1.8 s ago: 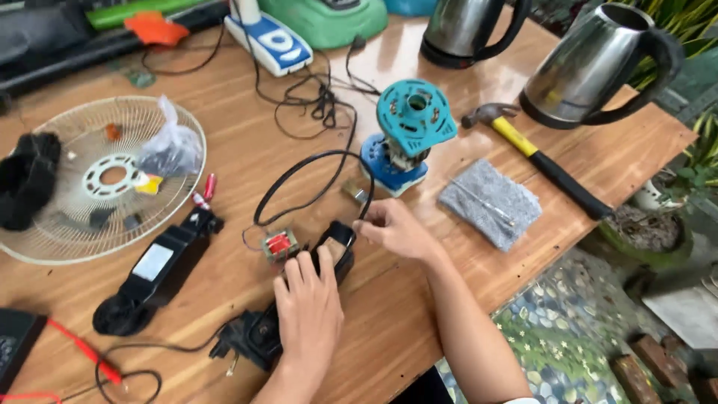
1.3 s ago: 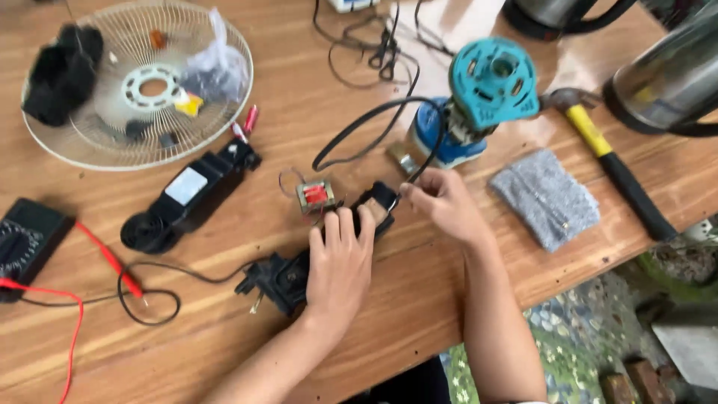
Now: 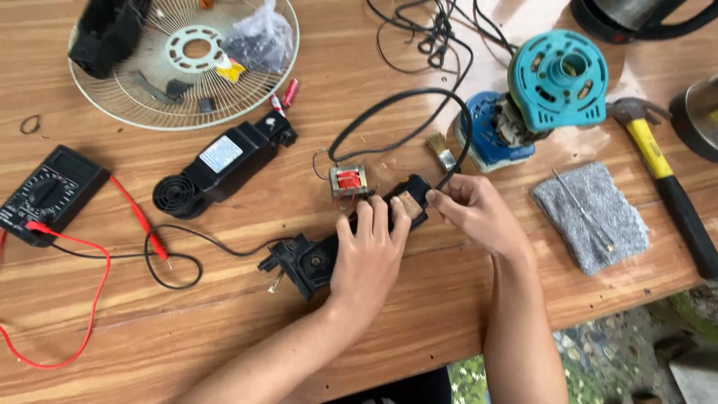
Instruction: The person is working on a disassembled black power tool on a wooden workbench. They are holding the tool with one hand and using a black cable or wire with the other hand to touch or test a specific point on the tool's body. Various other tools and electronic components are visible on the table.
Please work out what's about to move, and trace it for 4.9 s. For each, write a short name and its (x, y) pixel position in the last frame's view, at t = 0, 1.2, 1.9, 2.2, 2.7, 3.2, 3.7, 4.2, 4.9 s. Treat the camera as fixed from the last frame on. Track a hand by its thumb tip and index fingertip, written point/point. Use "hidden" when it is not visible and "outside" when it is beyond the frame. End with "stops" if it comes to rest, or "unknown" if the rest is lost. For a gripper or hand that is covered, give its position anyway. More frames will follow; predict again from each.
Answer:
black cable with metal tip: (398, 97) (373, 93) (379, 93) (370, 99) (432, 89) (417, 146) (423, 149) (431, 143) (400, 133)
black power tool body with tan label: (346, 241) (346, 245) (338, 247) (338, 241) (344, 225) stops
left hand: (389, 225)/(396, 200) (400, 237)/(396, 197) (399, 259)/(407, 203) (384, 256)/(402, 212) (384, 250)/(402, 216) stops

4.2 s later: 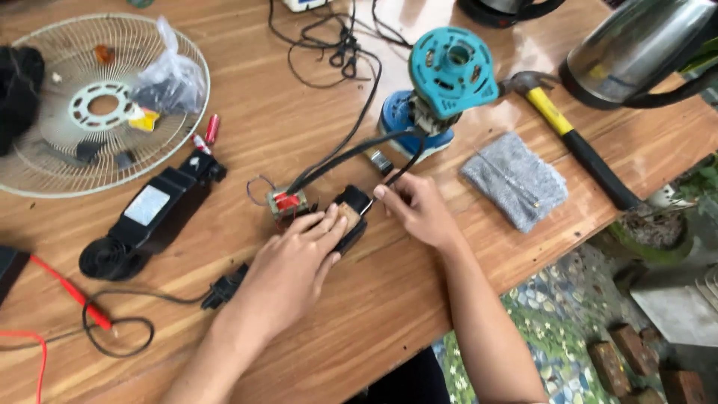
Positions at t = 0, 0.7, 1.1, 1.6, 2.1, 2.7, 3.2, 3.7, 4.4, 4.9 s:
black cable with metal tip: (359, 148) (328, 146) (358, 159) (355, 158) (345, 163) (352, 158) (316, 143) (307, 156) (310, 170) (321, 186)
left hand: (333, 257)/(346, 217) (332, 258)/(346, 220) (332, 260)/(346, 213) (323, 271)/(345, 214) (320, 277)/(347, 213) (330, 259)/(348, 212) (334, 258)/(347, 213) (329, 265)/(346, 224) (323, 262)/(344, 227) (322, 265)/(343, 225)
right hand: (378, 189)/(384, 205) (373, 195)/(379, 207) (380, 183)/(388, 204) (378, 184)/(392, 205) (371, 192)/(390, 212) (379, 187)/(399, 204) (371, 191)/(394, 207) (363, 209)/(376, 221) (366, 213)/(383, 226) (375, 196)/(375, 200)

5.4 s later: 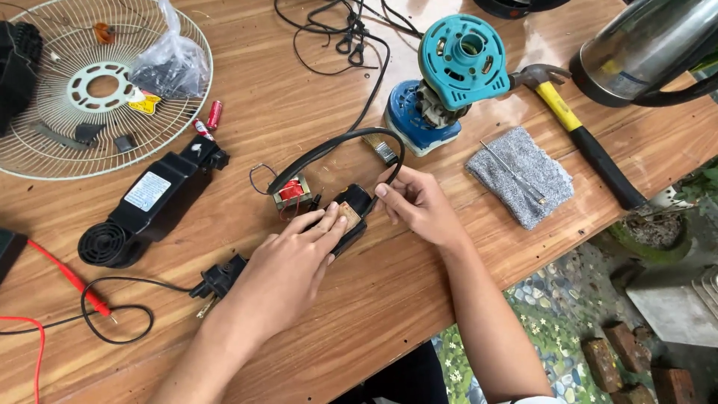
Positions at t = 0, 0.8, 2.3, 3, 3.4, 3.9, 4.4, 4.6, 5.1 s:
black cable with metal tip: (337, 140) (337, 141) (315, 201) (311, 209) (330, 141) (320, 163) (321, 190) (327, 194) (339, 180)
left hand: (321, 262)/(348, 216) (317, 260)/(344, 216) (325, 255)/(344, 217) (317, 260)/(345, 216) (322, 258)/(345, 216) (322, 263)/(346, 217) (312, 273)/(344, 216) stops
right hand: (375, 188)/(375, 195) (383, 176)/(381, 199) (468, 145)/(404, 138) (370, 198)/(369, 192) (371, 186)/(391, 207) (366, 194)/(389, 213) stops

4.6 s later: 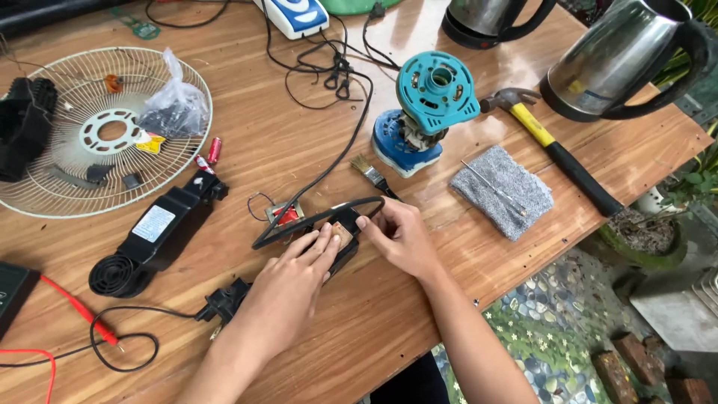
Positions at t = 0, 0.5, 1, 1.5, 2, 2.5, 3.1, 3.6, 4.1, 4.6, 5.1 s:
black cable with metal tip: (320, 215) (330, 202) (325, 193) (343, 196) (340, 188) (327, 181) (331, 188) (327, 193) (325, 201) (315, 202) (315, 202)
black power tool body with tan label: (284, 269) (285, 267) (286, 266) (286, 267) (284, 267) (282, 266) (282, 266) (283, 265) (284, 266) (288, 271) (292, 295)
left hand: (308, 292)/(337, 236) (310, 295)/(337, 236) (310, 289)/(337, 237) (323, 280)/(337, 239) (324, 279)/(339, 240) (324, 280)/(338, 239) (324, 278)/(339, 236) (322, 276)/(337, 236) (322, 276)/(337, 236) (321, 280)/(337, 238) (404, 365)/(453, 318)
right hand: (358, 218)/(381, 235) (360, 216)/(382, 232) (359, 217)/(376, 233) (377, 204)/(387, 225) (377, 206)/(385, 225) (368, 208)/(377, 228) (364, 208)/(373, 228) (365, 212)/(373, 229) (366, 210)/(375, 226) (376, 282)/(368, 263) (364, 324)/(362, 325)

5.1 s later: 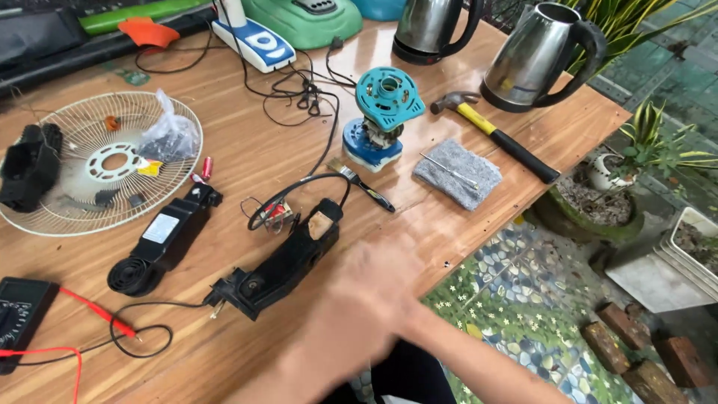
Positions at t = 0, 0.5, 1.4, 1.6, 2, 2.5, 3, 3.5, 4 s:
black cable with metal tip: (297, 184) (297, 184) (291, 182) (290, 167) (299, 190) (318, 214) (312, 214) (311, 212) (319, 199)
black power tool body with tan label: (284, 263) (284, 263) (276, 249) (275, 246) (273, 244) stops
left hand: (383, 303)/(413, 254) outside/(563, 388) (332, 263)/(301, 225) (312, 270)/(302, 236) (302, 259)/(299, 234) stops
right hand: (345, 272)/(344, 277) (209, 365)/(236, 356) (341, 187)/(344, 192) (339, 186)/(347, 198) (338, 203)/(350, 218) (346, 201)/(350, 209) (341, 202)/(347, 211) (340, 203)/(348, 216) (345, 194)/(354, 209)

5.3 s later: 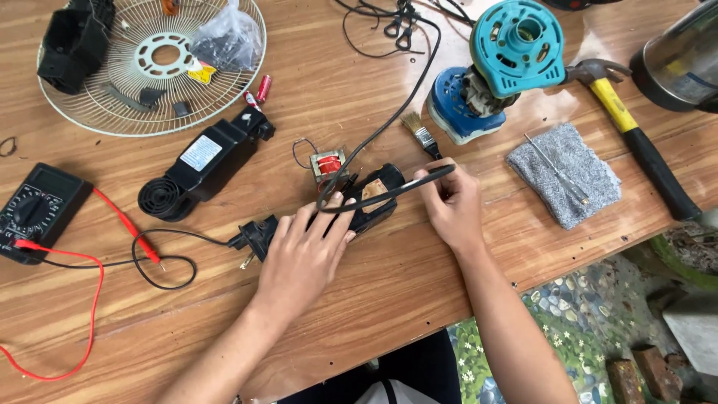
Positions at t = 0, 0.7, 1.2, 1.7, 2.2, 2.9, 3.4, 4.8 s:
black cable with metal tip: (387, 195) (370, 195) (369, 147) (399, 184) (408, 179) (406, 180) (414, 181) (412, 195)
right hand: (422, 170)/(421, 176) (606, 164)/(560, 156) (412, 175)/(419, 190) (409, 190)/(405, 209) (417, 187)/(416, 207) (412, 190)/(412, 210) (419, 189)/(418, 208) (425, 182)/(418, 198)

